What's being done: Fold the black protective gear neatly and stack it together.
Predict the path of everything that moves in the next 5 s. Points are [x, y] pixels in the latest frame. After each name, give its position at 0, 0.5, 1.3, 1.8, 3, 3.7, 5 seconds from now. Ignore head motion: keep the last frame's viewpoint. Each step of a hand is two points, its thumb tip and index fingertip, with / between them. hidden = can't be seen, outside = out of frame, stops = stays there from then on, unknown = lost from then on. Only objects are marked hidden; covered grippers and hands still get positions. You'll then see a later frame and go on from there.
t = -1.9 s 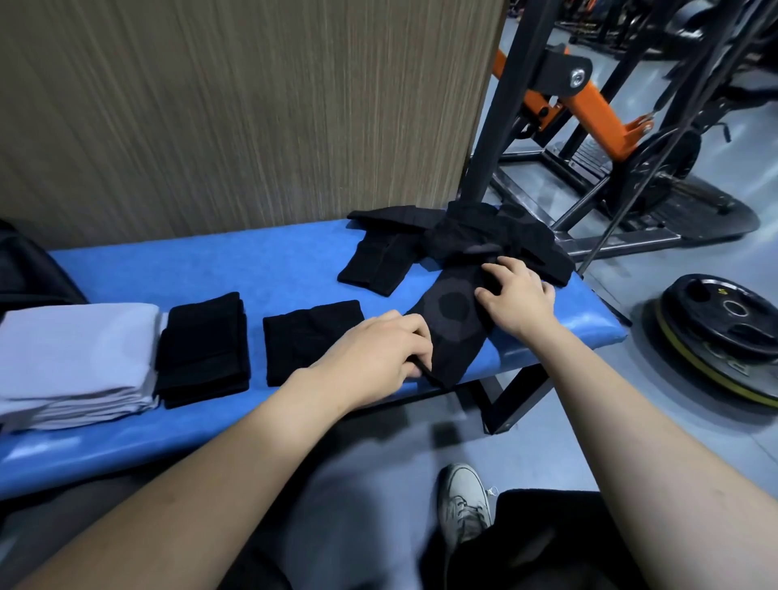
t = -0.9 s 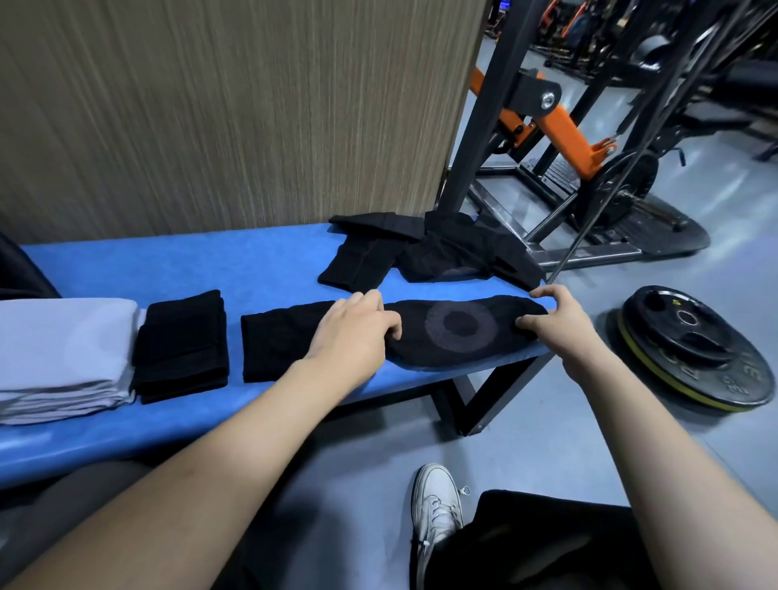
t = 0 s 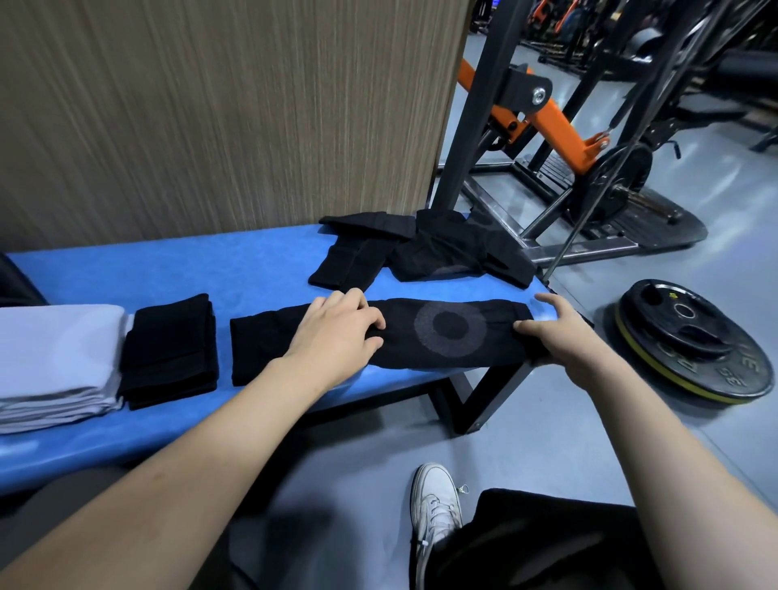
black knee sleeve with gray ring: [450, 331] [449, 327] [403, 332] [411, 330] [424, 315] [349, 306] [296, 332]
left hand: [379, 327]/[386, 316] [373, 326]/[374, 302] [374, 328]/[367, 303] [374, 316]/[375, 305] [389, 309]/[386, 297] [307, 310]/[319, 293] [258, 325]/[261, 304]
right hand: [521, 323]/[530, 294] [528, 323]/[514, 308] [381, 329]/[370, 298] [446, 310]/[443, 296] [454, 301]/[440, 272] [379, 300]/[361, 295] [319, 336]/[311, 314]

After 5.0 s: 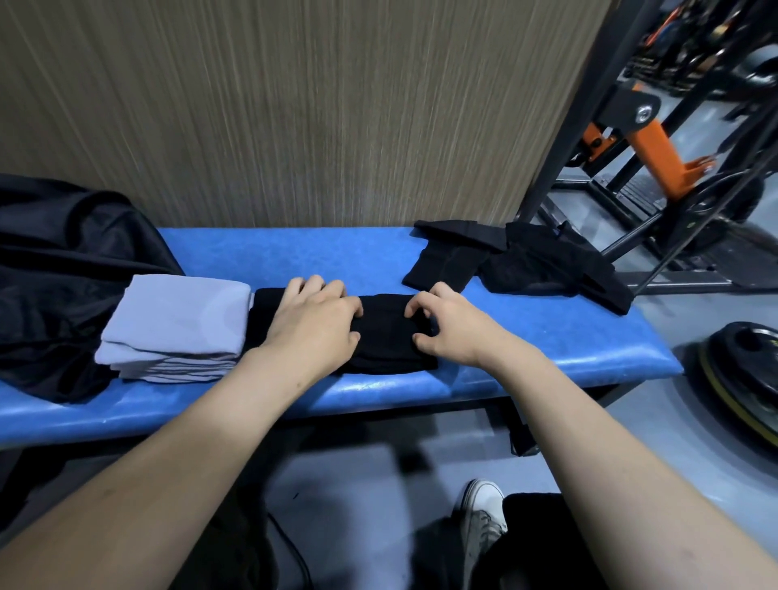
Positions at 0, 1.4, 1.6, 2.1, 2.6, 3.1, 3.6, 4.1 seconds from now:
black knee sleeve with gray ring: [523, 273] [523, 273] [528, 282] [532, 313] [525, 326] [523, 305] [528, 336] [525, 337]
left hand: [365, 318]/[367, 298] [515, 312]/[516, 279] [509, 312]/[514, 277] [514, 318]/[521, 307] [505, 344]/[514, 333] [491, 289]/[489, 277] [480, 316]/[489, 296] [488, 329]/[486, 315]
right hand: [414, 335]/[408, 313] [561, 296]/[578, 267] [557, 302]/[556, 284] [554, 336]/[545, 319] [563, 334]/[560, 295] [611, 315]/[626, 320] [610, 317]/[619, 306] [602, 347]/[594, 329]

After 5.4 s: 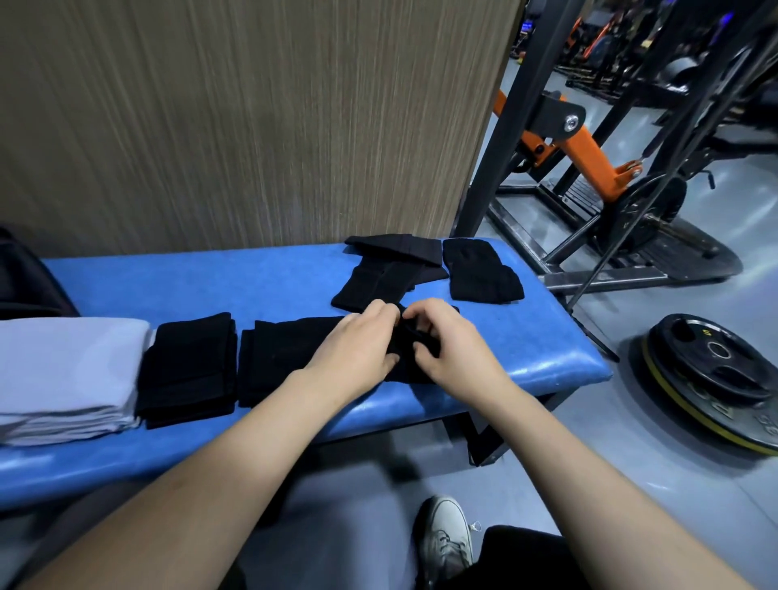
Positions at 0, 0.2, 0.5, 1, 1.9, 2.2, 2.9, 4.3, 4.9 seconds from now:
black knee sleeve with gray ring: [413, 346] [411, 347] [428, 350] [429, 351] [365, 318] [308, 330] [297, 355] [298, 362] [298, 362]
black knee sleeve with gray ring: [480, 271] [480, 271] [480, 271] [480, 271] [480, 271] [480, 271] [480, 271] [479, 280] [463, 329]
left hand: [398, 355]/[397, 323] [384, 344]/[397, 319] [406, 339]/[400, 328] [415, 350]/[412, 325] [336, 313]/[336, 285] [277, 327]/[281, 298] [278, 348]/[287, 315] [445, 320]/[442, 284] [437, 318]/[422, 280]
right hand: [421, 347]/[406, 319] [407, 358]/[400, 328] [443, 331]/[437, 322] [444, 358]/[446, 333] [397, 327]/[406, 293] [344, 336]/[350, 308] [336, 349]/[335, 326] [478, 323]/[469, 305] [497, 334]/[479, 328]

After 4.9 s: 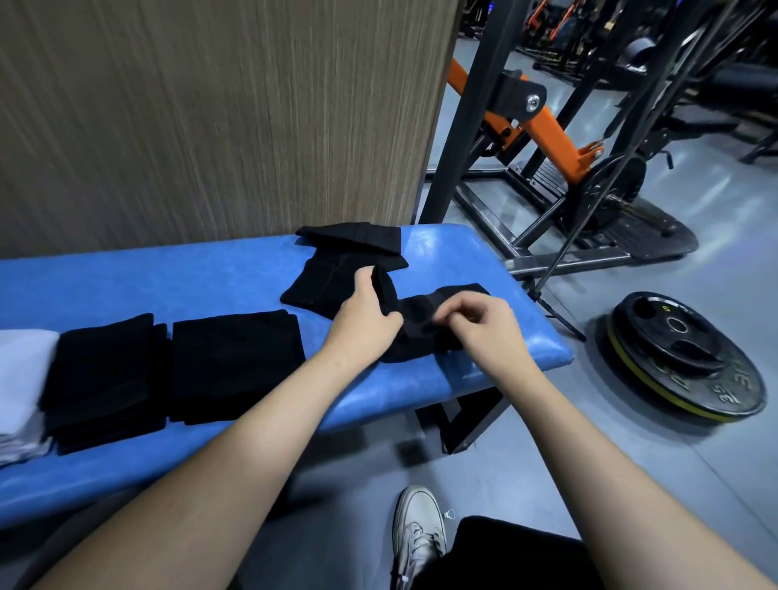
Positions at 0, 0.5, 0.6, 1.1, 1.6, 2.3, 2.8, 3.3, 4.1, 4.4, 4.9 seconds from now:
black knee sleeve with gray ring: [421, 321] [428, 332] [432, 334] [445, 342] [399, 349] [402, 335] [297, 335] [225, 342] [212, 368] [263, 358] [263, 358]
left hand: [392, 311]/[376, 271] [379, 324]/[369, 339] [388, 336]/[368, 344] [377, 360]/[387, 334] [377, 338]/[387, 317] [370, 321]/[384, 273] [246, 317]/[260, 265] [186, 336]/[195, 326] [199, 385]/[216, 319] [250, 362]/[248, 328] [554, 329]/[535, 298]
right hand: [456, 324]/[436, 319] [484, 332]/[498, 304] [491, 336]/[496, 307] [522, 325]/[510, 313] [404, 343]/[392, 313] [421, 337]/[424, 293] [345, 318]/[357, 301] [270, 328]/[273, 309] [235, 382]/[244, 327] [268, 363]/[268, 303] [572, 339]/[569, 293]

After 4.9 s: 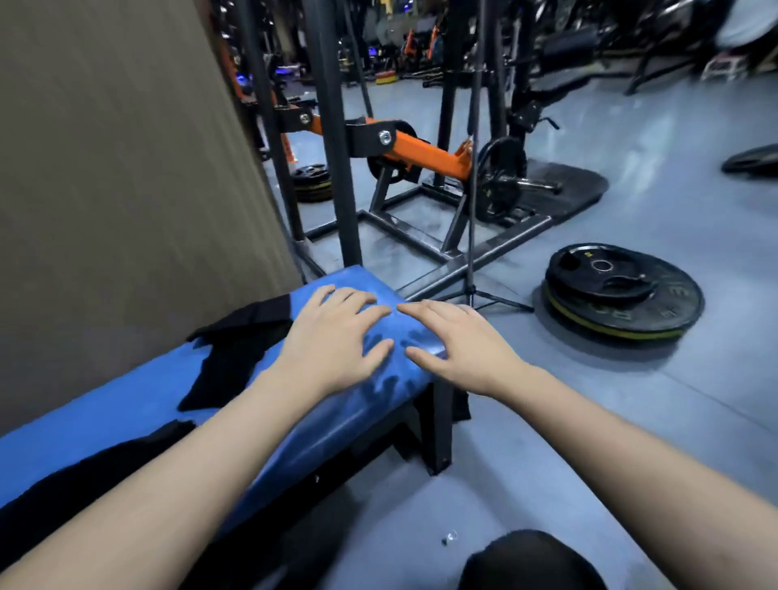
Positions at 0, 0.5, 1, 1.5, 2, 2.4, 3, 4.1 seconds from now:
black knee sleeve with gray ring: [461, 405] [461, 405] [426, 380] [434, 390] [448, 408] [464, 353] [365, 306] [326, 344]
black knee sleeve: hidden [441, 364] [441, 364] [429, 379] [438, 387] [442, 323] [290, 291] [203, 378]
left hand: [392, 343]/[381, 319] [453, 301]/[449, 285] [451, 288]/[451, 274] [459, 295]/[463, 280] [461, 289]/[463, 275] [446, 262]/[446, 244] [284, 280]/[288, 247] [273, 364]/[261, 325]
right hand: [412, 345]/[407, 304] [466, 341]/[463, 319] [433, 386]/[427, 360] [433, 395]/[415, 385] [451, 405]/[444, 397] [455, 345]/[443, 333] [345, 299]/[329, 277] [344, 376]/[358, 319]

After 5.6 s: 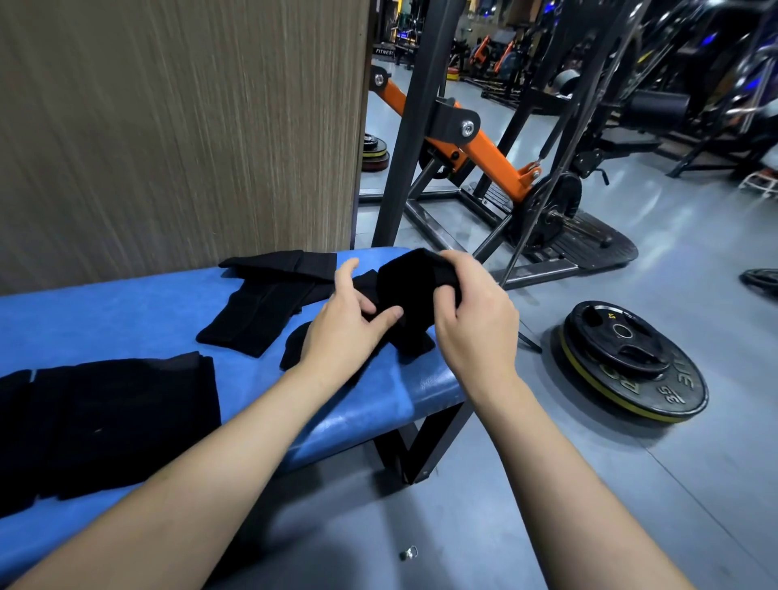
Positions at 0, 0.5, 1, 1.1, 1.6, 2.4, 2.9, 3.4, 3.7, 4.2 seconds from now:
black knee sleeve with gray ring: [413, 290] [429, 267] [425, 300] [434, 287] [297, 318] [167, 381] [186, 397] [85, 412] [56, 429] [110, 407]
left hand: [400, 306]/[363, 264] [414, 310]/[401, 259] [362, 286]/[343, 280] [348, 270]/[330, 267] [154, 282]/[141, 240] [31, 408]/[41, 353] [74, 412]/[77, 368] [68, 413]/[70, 360] [24, 375]/[44, 331] [51, 404]/[68, 371]
right hand: [455, 286]/[441, 252] [485, 260]/[466, 232] [522, 260]/[514, 246] [544, 249]/[538, 234] [411, 284]/[410, 233] [275, 349]/[254, 323] [280, 354]/[262, 331] [66, 395]/[51, 344] [38, 398]/[61, 350] [165, 400]/[161, 356]

